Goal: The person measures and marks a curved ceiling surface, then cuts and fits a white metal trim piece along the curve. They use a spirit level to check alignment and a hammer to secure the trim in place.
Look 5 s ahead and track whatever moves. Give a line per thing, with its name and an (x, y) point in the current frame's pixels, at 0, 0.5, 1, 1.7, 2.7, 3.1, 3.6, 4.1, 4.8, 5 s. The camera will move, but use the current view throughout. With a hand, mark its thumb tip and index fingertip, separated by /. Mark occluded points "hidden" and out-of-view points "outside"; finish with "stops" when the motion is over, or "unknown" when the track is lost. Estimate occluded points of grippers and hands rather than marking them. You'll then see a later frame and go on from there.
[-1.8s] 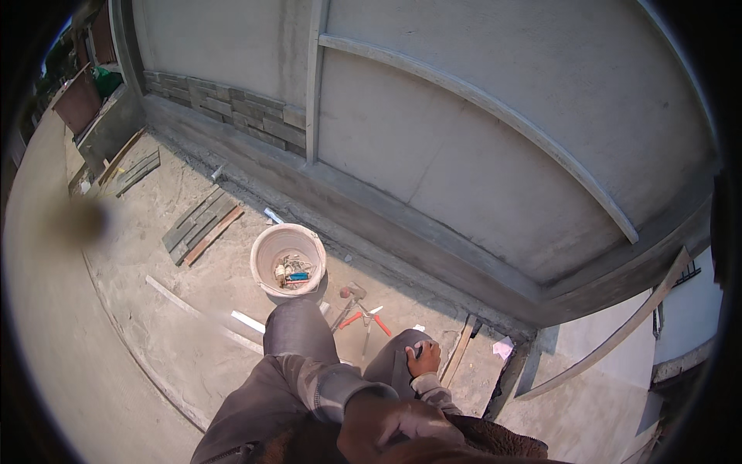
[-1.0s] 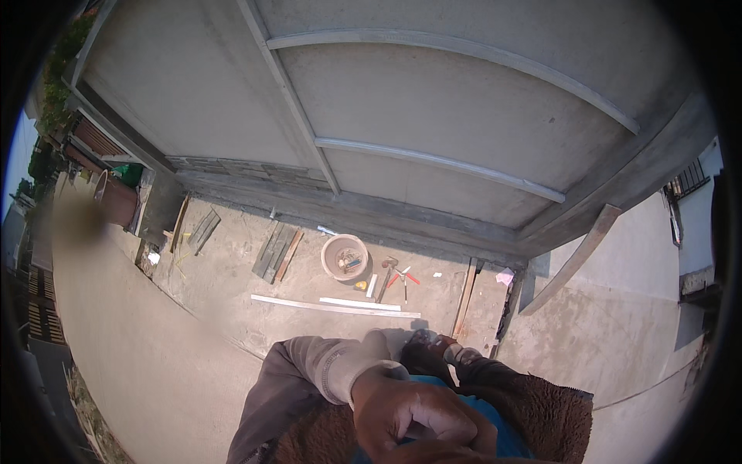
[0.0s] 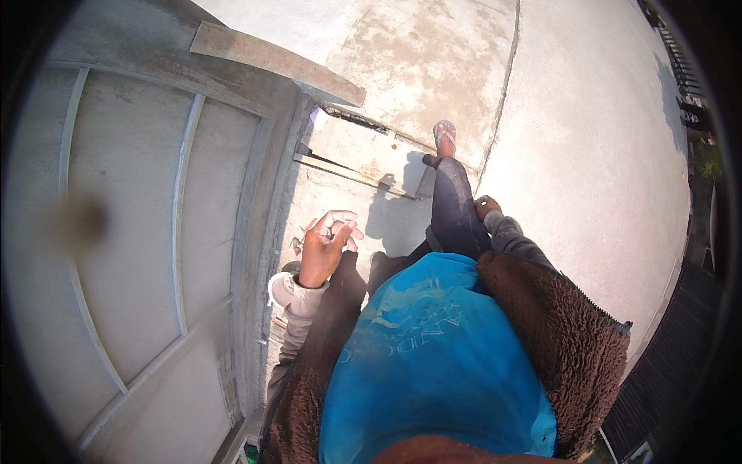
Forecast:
left hand: (355, 225)/(355, 217) (398, 46)/(393, 42) (336, 17)/(336, 19) (224, 45)/(226, 51) (44, 151)/(44, 153) (41, 215)/(42, 217) (62, 313)/(63, 315) (82, 367)/(83, 369) outside outside
right hand: (474, 201)/(477, 204) (471, 35)/(473, 34) outside outside (115, 115)/(116, 114) (80, 239)/(81, 240) (105, 256)/(105, 254) (106, 339)/(105, 339) (133, 382)/(132, 380) (126, 354)/(125, 350)

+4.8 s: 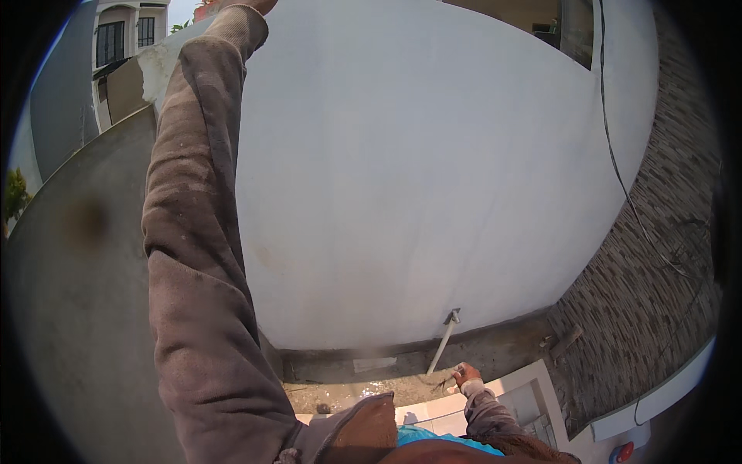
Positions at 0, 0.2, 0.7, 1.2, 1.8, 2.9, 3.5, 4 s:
red spirit level: hidden hidden hidden (678, 286) outside hidden hidden hidden
left hand: (291, 14)/(278, 16) (306, 12)/(292, 14) (403, 52)/(384, 43) (581, 326)/(563, 292) outside unknown
right hand: (449, 376)/(455, 371) (472, 433)/(478, 433) outside outside unknown

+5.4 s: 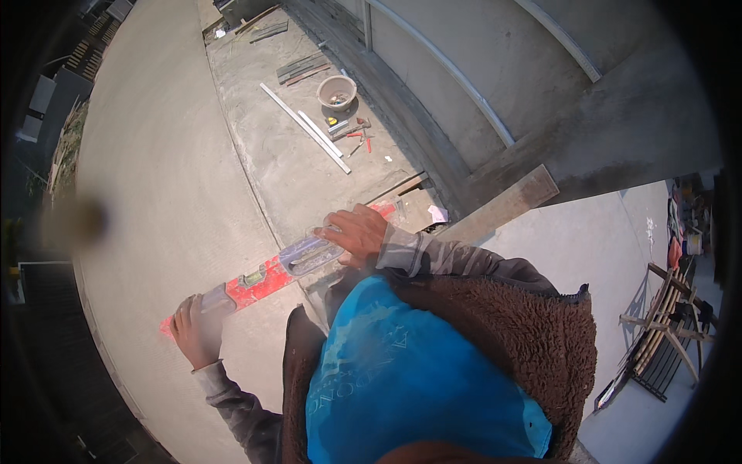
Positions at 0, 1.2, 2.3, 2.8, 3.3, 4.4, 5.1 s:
red spirit level: (260, 282) outside outside outside outside outside outside
left hand: (210, 321)/(196, 296) outside outside outside outside outside outside
right hand: (344, 262)/(315, 232) (393, 30)/(403, 1) outside (531, 8)/outside (554, 24)/(580, 46) (616, 99)/(617, 114) (594, 86)/(611, 104)

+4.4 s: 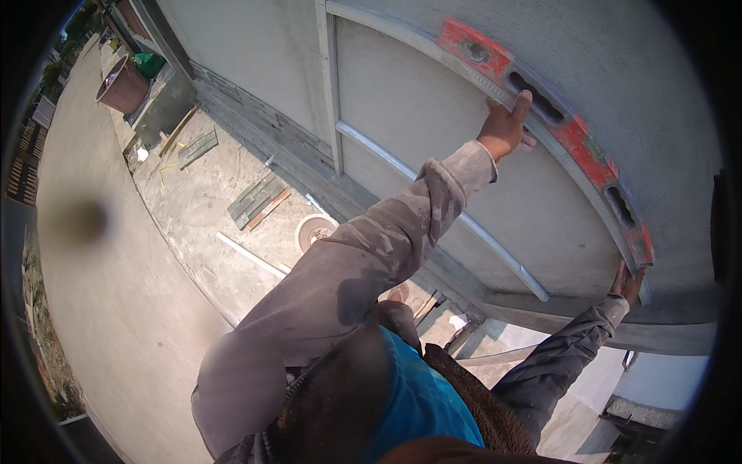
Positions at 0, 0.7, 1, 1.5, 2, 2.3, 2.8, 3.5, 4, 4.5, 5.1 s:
red spirit level: (589, 154) (570, 141) (573, 142) (543, 106) (562, 128) (567, 136) (569, 138) (573, 143) stops
left hand: (529, 90)/(485, 106) (515, 80)/(489, 85) (513, 79)/(485, 81) (496, 65)/(488, 63) (509, 75)/(491, 71) (512, 80)/(493, 81) (512, 81)/(499, 84) (517, 83)/(501, 87) (514, 82)/(497, 87) stops
right hand: (645, 267)/(639, 261) (631, 265)/(637, 264) (645, 289)/(640, 281) (646, 283)/(637, 285) (644, 280)/(640, 290) (636, 278)/(635, 286) (633, 281)/(634, 286) (634, 288)/(633, 294) stops

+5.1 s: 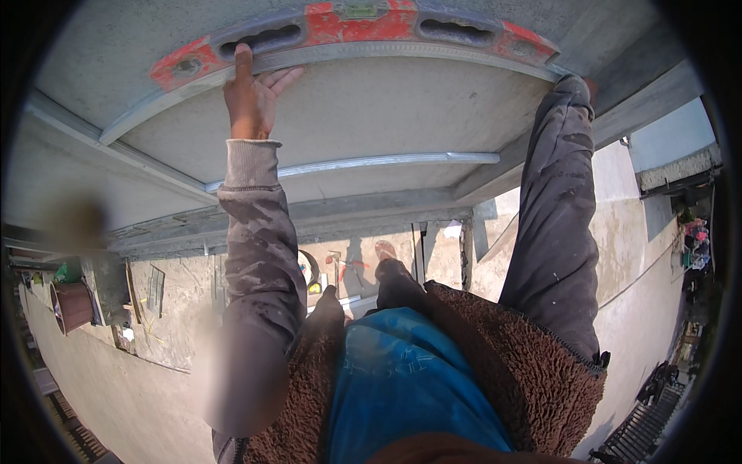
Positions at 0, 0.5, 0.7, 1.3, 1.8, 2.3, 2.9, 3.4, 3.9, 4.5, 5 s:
red spirit level: (361, 22) (362, 22) (362, 22) (361, 21) (363, 21) (356, 21) (359, 22) (359, 21) (361, 21) (363, 21) (339, 24)
right hand: (567, 78)/(571, 84) (568, 77)/(571, 83) (567, 76)/(571, 82) (569, 75)/(571, 82) (568, 74)/(571, 81) (568, 75)/(563, 80) (575, 69)/(572, 80) (576, 68)/(571, 80) (587, 81)/(574, 85) (512, 55)/(548, 36) (520, 47)/(542, 37)

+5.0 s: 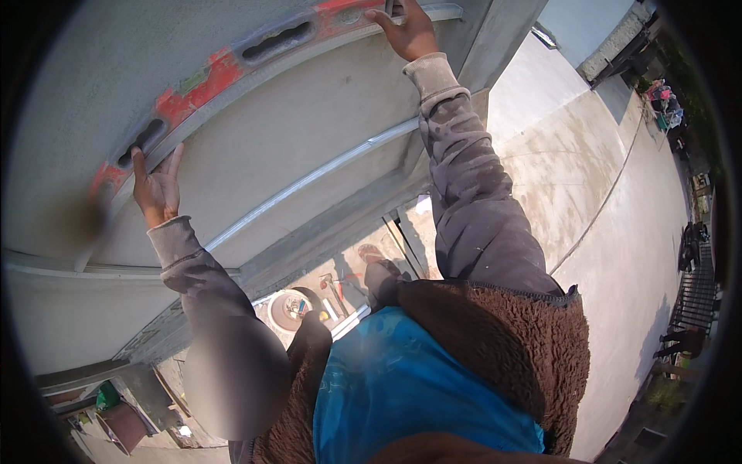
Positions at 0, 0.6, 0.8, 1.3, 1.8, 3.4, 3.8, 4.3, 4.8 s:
red spirit level: (199, 88) (227, 64) (218, 72) (215, 73) (218, 72) hidden hidden hidden hidden
hammer: (335, 292) (335, 292) (335, 292) (335, 292) (335, 292) (341, 289) (348, 278) (349, 290) (369, 270)
short shiny metal trim piece: (347, 322) (347, 322) (347, 322) (347, 322) (347, 322) (347, 322) (347, 322) (309, 339) (286, 350)
long white trim strip: (342, 320) (342, 320) (342, 320) (342, 320) (342, 320) (342, 320) (342, 320) (337, 349) (310, 363)
left hand: (137, 148)/(145, 137) (145, 135)/(160, 129) (146, 138)/(156, 134) (145, 137)/(154, 133) (141, 141)/(152, 140) (397, 369)/(388, 369) (356, 341)/(361, 352) (338, 331)/(347, 345) (292, 365)/(301, 379)
right hand: (369, 11)/outside outside (398, 2)/outside (399, 5)/outside (409, 2)/outside (350, 314)/(352, 306) (351, 296)/(355, 292) (362, 301)/(367, 302) (378, 277)/(384, 281)

